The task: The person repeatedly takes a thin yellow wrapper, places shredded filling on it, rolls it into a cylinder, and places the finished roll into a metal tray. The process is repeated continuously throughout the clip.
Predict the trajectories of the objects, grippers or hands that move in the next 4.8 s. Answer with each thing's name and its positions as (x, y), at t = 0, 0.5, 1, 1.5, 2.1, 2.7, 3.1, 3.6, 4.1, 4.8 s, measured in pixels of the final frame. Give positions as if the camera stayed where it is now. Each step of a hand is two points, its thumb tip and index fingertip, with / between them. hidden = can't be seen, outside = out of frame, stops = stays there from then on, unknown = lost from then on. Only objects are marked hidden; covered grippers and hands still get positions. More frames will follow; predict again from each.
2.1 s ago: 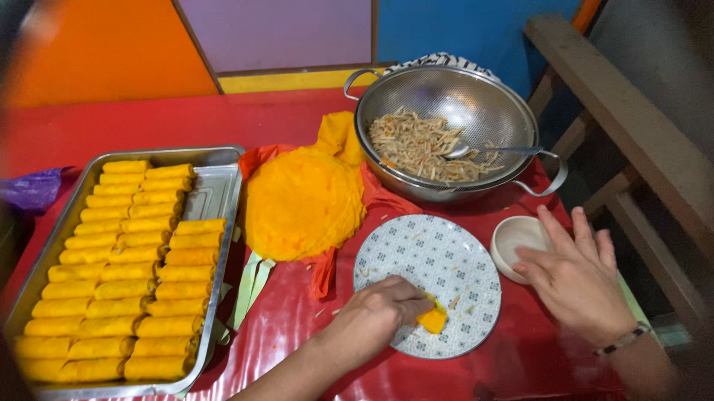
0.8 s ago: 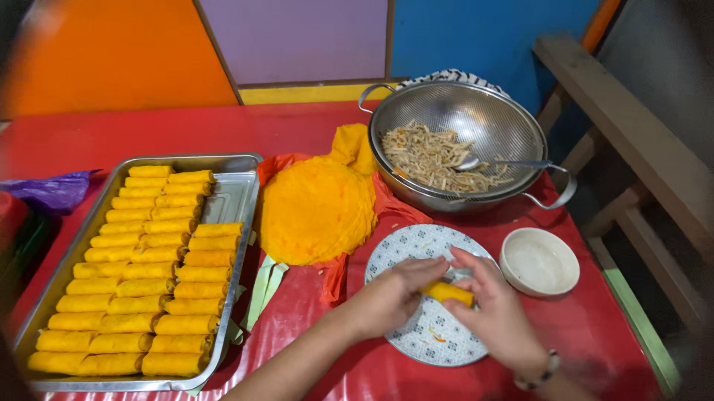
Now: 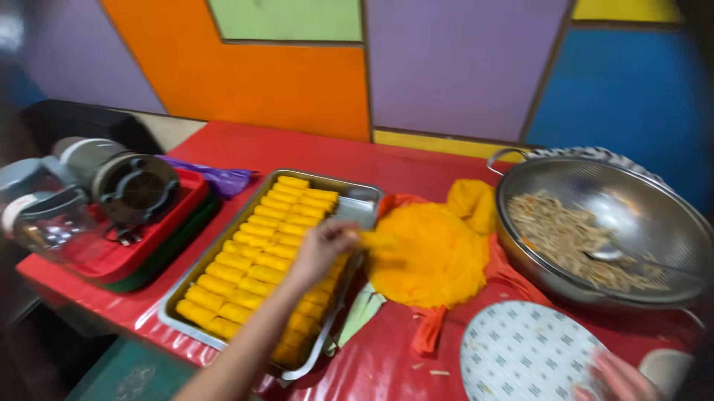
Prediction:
yellow spring roll: (368, 239) (325, 218) (344, 229) stops
thin yellow wrapper: hidden hidden hidden hidden (424, 237) (533, 283) (556, 315) (540, 353) (544, 365) (544, 365)
metal spoon: (641, 262) (641, 262) (641, 262) (641, 262) (641, 262) (641, 262) (641, 262) (641, 262) (641, 253) (612, 227)
left hand: (356, 234)/(358, 227) (337, 219)/(333, 217) (341, 238)/(354, 227) (397, 218)/(405, 210) (419, 206)/(416, 203) (544, 262)/(558, 203) (559, 279)/(558, 272) (512, 396)/(547, 394) (545, 273)/(538, 238) (535, 293)/(542, 238)
right hand: (571, 367)/(592, 340) (573, 343)/(583, 319) (573, 352)/(582, 328) (569, 365)/(582, 343) (566, 373)/(569, 355) (541, 275)/(537, 224) (617, 292)/(596, 281) outside/(578, 392) (649, 249)/(641, 246) (593, 221)/(581, 219)

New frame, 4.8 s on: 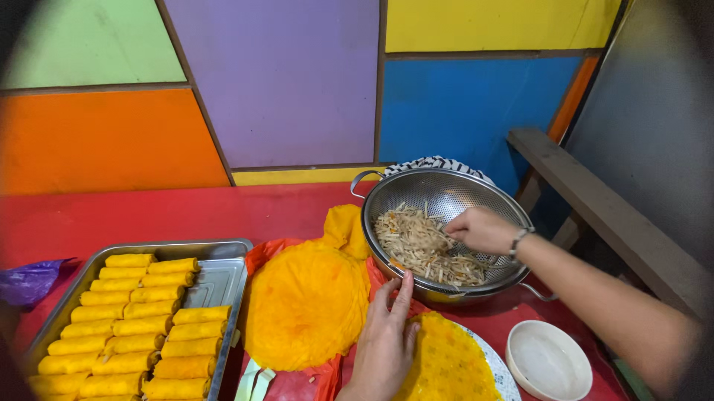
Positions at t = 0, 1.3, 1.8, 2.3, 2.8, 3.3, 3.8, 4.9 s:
metal spoon: (466, 234) (505, 254) (506, 361) (501, 390) (501, 392) (518, 261) (499, 263) (499, 263)
portion of shredded filling: hidden (452, 251) (452, 397) outside outside outside outside outside
left hand: (414, 329)/(407, 272) (408, 319)/(400, 277) (419, 393)/(446, 373) outside outside/(456, 400) outside outside outside
right hand: (450, 235)/(441, 233) (462, 250)/(507, 267) outside/(484, 366) outside/(479, 394) (458, 392)/(481, 383) (494, 258)/(494, 250) outside/(431, 368) outside/(440, 378)

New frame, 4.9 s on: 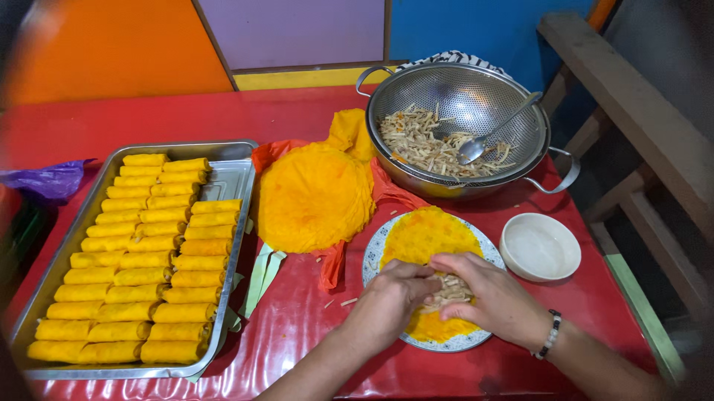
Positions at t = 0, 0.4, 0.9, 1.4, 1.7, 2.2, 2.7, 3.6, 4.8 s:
thin yellow wrapper: (433, 271) (433, 271) (434, 274) (430, 256) (433, 253) (432, 250) (429, 246) (432, 244) (426, 245)
left hand: (428, 302)/(441, 282) (429, 305)/(438, 284) (417, 281)/(430, 272) (450, 330)/(444, 290) (430, 283)/(433, 276) (428, 292)/(430, 280) (426, 277)/(419, 274) (422, 289)/(426, 273) (420, 293)/(437, 273)
right hand: (442, 315)/(436, 259) (443, 308)/(435, 258) (461, 335)/(455, 325) (457, 290)/(457, 283) (451, 306)/(438, 280) (438, 300)/(435, 252) (433, 289)/(430, 268) (435, 286)/(432, 254) (456, 276)/(450, 253)

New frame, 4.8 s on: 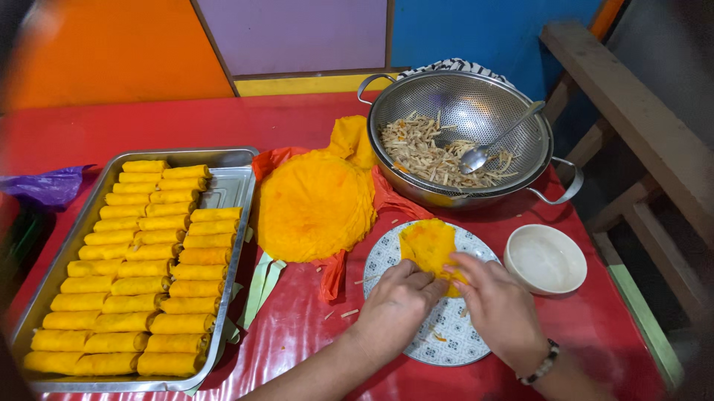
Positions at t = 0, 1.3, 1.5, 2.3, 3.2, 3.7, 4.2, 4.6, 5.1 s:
left hand: (424, 303)/(441, 282) (429, 287)/(419, 243) (420, 296)/(402, 270) (433, 283)/(435, 258) (431, 276)/(428, 269) (427, 293)/(425, 274) (424, 268)/(423, 259) (428, 279)/(430, 258) (425, 260)/(427, 254)
right hand: (461, 286)/(455, 262) (445, 292)/(442, 268) (446, 290)/(443, 268) (437, 269)/(434, 265) (439, 284)/(436, 270) (443, 276)/(439, 265) (443, 275)/(438, 261) (442, 263)/(438, 255) (448, 269)/(448, 256)

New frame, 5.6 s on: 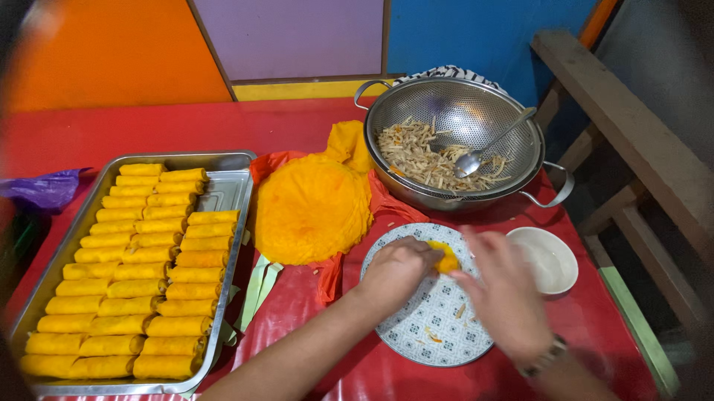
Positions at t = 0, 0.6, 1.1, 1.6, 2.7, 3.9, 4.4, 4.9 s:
thin yellow wrapper: (441, 260) (428, 303) (425, 300) (439, 297) (289, 245) (218, 211) (215, 207) (215, 207)
left hand: (433, 273)/(441, 254) (406, 321)/(429, 291) (399, 330)/(419, 299) (418, 305)/(438, 274) (290, 245)/(295, 230) (220, 219)/(227, 212) (296, 175)/(303, 166) (304, 165)/(306, 161)
right hand: (455, 277)/(467, 236) (455, 336)/(441, 275) (429, 328)/(411, 268) (443, 327)/(448, 250) (398, 292)/(389, 250) (421, 269)/(415, 245) (426, 266)/(418, 246) (427, 263)/(418, 248)

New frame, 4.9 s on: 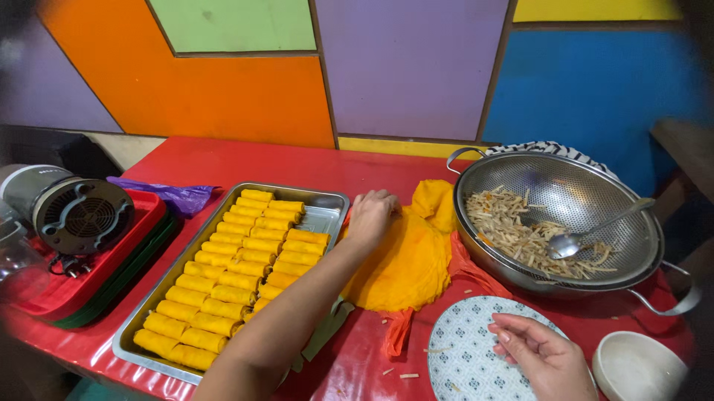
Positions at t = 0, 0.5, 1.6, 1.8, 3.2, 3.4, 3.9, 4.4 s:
thin yellow wrapper: (397, 258) (461, 279) (514, 354) (508, 367) (515, 365) stops
metal spoon: (600, 228) (600, 228) (600, 228) (600, 228) (586, 230) (590, 233) (597, 235) (625, 253)
portion of shredded filling: hidden hidden hidden hidden hidden (535, 235) (544, 232) (552, 236)
left hand: (395, 214)/(398, 210) (486, 252)/(484, 212) (472, 383)/(507, 369) (462, 386)/(495, 375) (484, 319)/(502, 304) (483, 318)/(502, 304) (484, 319)/(501, 306) (477, 300)/(497, 283)
right hand: (507, 337)/(498, 319) (441, 316)/(478, 239) outside/(546, 374) outside/(549, 374) (539, 234)/(553, 237) (521, 257)/(567, 244) (532, 245)/(584, 250) (555, 237)/(618, 261)

